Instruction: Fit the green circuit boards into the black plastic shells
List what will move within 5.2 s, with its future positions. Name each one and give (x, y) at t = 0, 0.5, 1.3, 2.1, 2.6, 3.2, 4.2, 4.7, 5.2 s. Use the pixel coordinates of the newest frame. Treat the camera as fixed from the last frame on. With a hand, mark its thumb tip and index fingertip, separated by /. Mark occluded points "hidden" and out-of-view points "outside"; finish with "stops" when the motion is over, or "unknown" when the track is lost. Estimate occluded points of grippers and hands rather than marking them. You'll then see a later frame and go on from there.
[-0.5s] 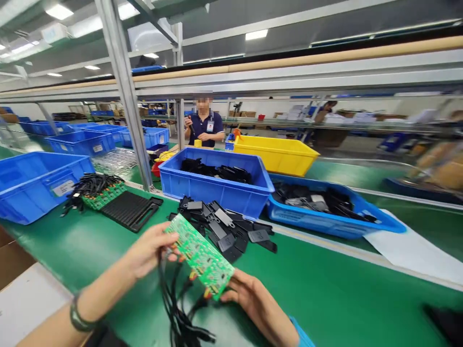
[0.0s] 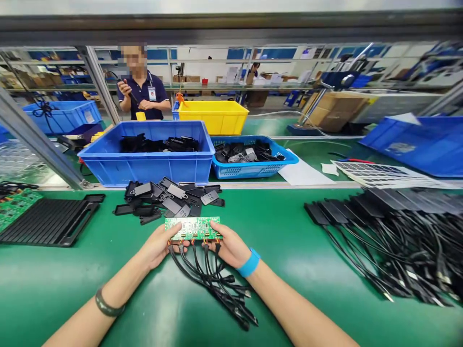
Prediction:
green circuit board strip with black cables: (193, 229) (193, 233) (191, 231) (193, 234) (199, 230) (216, 224) (98, 219) stops
green circuit board strip with black cables: hidden hidden hidden hidden hidden outside outside outside (71, 276)
left hand: (184, 220)/(187, 226) (187, 233)/(191, 237) (189, 231)/(190, 233) (188, 228)/(189, 233) (194, 236)/(193, 233) (226, 254)/(201, 205) (30, 192)/(45, 189) outside (46, 245)/(46, 244)
right hand: (207, 220)/(201, 225) (204, 223)/(198, 229) (194, 231)/(193, 230) (192, 231)/(191, 231) (194, 231)/(195, 231) (221, 218)/(209, 217) unknown

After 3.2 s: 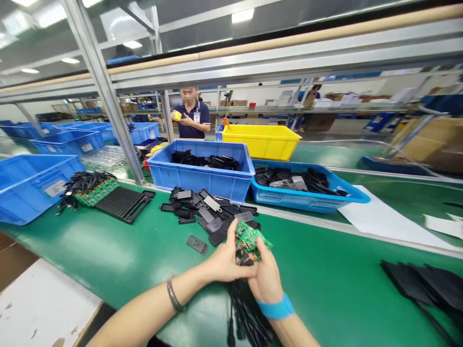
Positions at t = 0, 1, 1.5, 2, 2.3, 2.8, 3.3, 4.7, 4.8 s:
green circuit board strip with black cables: (248, 241) (150, 209) stops
green circuit board strip with black cables: (93, 193) (100, 181) (91, 182) (147, 231) (229, 232) (228, 229) (229, 231) stops
left hand: (255, 274)/(235, 220) (116, 179)/(123, 179) (86, 176)/(83, 175) (136, 210)/(132, 210) (217, 231)/(214, 232) (220, 237)/(222, 241) (223, 241)/(223, 248) (224, 241)/(223, 248) (224, 247)/(223, 251)

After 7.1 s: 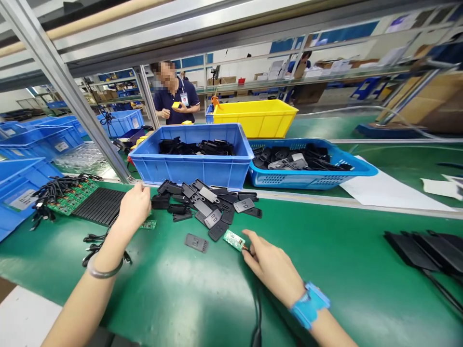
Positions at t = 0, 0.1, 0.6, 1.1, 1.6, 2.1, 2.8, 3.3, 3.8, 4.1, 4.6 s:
small green circuit board with cable: (234, 240) (232, 236) (225, 240) (222, 234) (215, 237) (212, 239) (211, 240) (210, 239) (211, 241) (206, 234) (207, 233)
black plastic shell base: hidden hidden (156, 196) (214, 230) (212, 235) (210, 237) (209, 237) (208, 236) (210, 237) (204, 233) (204, 231)
left hand: (149, 199)/(150, 193) (152, 203)/(154, 192) (157, 201)/(156, 192) (223, 245)/(218, 227) (219, 239)/(219, 228) (215, 233)/(212, 227) (214, 232)/(212, 227) (210, 232)/(209, 227) (214, 233)/(212, 229) (211, 229)/(212, 225) (219, 238)/(214, 226)
right hand: (248, 249)/(241, 234) (246, 245)/(240, 235) (242, 242)/(239, 243) (237, 242)/(238, 242) (226, 249)/(235, 255) (222, 251)/(227, 267) (219, 255)/(223, 265) (221, 249)/(222, 265) (220, 249)/(225, 269) (211, 276)/(218, 283) (211, 274)/(220, 282)

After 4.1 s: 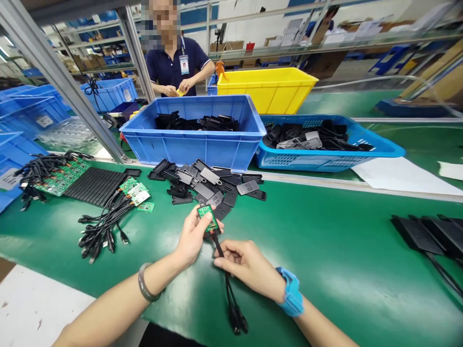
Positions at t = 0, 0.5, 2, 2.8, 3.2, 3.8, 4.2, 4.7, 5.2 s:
black plastic shell base: (208, 219) (208, 217) (225, 229) (226, 223) (292, 206) (305, 210) stops
black plastic shell cover: (247, 187) (247, 187) (228, 227) (227, 221) (293, 204) (305, 209) stops
small green circuit board with cable: hidden hidden hidden hidden hidden hidden (116, 135) (262, 204) (234, 217)
black plastic shell base: hidden hidden hidden hidden hidden hidden hidden (177, 190) (212, 208)
left hand: (213, 213)/(214, 208) (223, 222)/(216, 209) (238, 254)/(233, 229) (238, 254)/(223, 209) (170, 209)/(176, 196) (68, 193)/(61, 191) (100, 176)/(93, 171) (171, 194)/(175, 191) (219, 214)/(208, 204)
right hand: (213, 259)/(219, 265) (212, 256)/(220, 263) (231, 228)/(231, 215) (224, 230)/(227, 207) (286, 212)/(283, 199) (241, 224)/(233, 213) (227, 239)/(216, 235) (260, 216)/(241, 203) (254, 225)/(245, 212)

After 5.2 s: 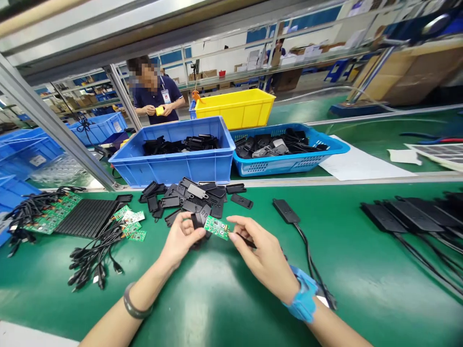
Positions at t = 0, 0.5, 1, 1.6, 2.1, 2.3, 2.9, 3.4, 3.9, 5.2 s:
small green circuit board with cable: (216, 227) (207, 234) (202, 234) (202, 237) (200, 238) (202, 238) (198, 230) (209, 238) (213, 231) hidden
black plastic shell base: (198, 222) (201, 230) (201, 234) (201, 236) (199, 238) (201, 238) (198, 232) (209, 242) (212, 244) (222, 226)
black plastic shell cover: (242, 201) (242, 201) (242, 201) (242, 201) (242, 201) (242, 201) (241, 202) (219, 247) (215, 245) (222, 224)
left hand: (205, 226)/(196, 218) (212, 243)/(209, 225) (206, 233)/(206, 224) (204, 229)/(202, 226) (202, 231)/(201, 226) (204, 233)/(201, 228) (206, 238)/(204, 227) (224, 267)/(221, 241) (226, 269)/(225, 246) (229, 273)/(217, 222)
right hand: (234, 232)/(226, 221) (220, 242)/(213, 233) (217, 246)/(205, 235) (212, 250)/(220, 256) (207, 249)/(217, 260) (208, 249)/(218, 259) (246, 209)/(241, 205) (218, 241)/(217, 233) (219, 234)/(221, 232) (222, 235)/(225, 212)

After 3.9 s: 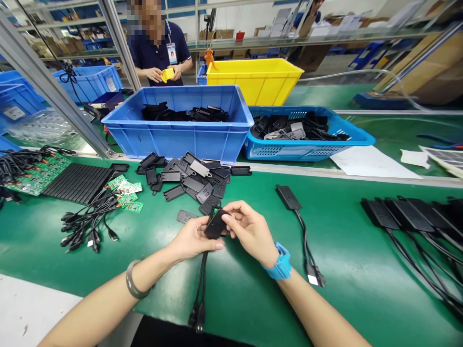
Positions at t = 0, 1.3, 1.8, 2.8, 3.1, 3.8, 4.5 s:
black plastic shell base: (213, 223) (224, 206) (278, 197) stops
black plastic shell cover: (217, 224) (224, 204) (278, 196) stops
small green circuit board with cable: hidden hidden hidden (219, 188) (208, 195) (200, 207) (200, 213)
black plastic shell base: hidden hidden hidden (178, 173) (199, 203) (199, 208) (199, 212)
left hand: (226, 247)/(226, 226) (228, 250)/(220, 202) (114, 209)/(121, 202) (181, 181)/(179, 167) (202, 201)/(206, 196) (202, 203)/(204, 197) (204, 207)/(203, 201)
right hand: (224, 215)/(224, 212) (224, 214)/(229, 193) (247, 204)/(247, 194) (231, 212)/(220, 210) (226, 214)/(220, 212) (213, 223)/(215, 227) (208, 226)/(214, 238)

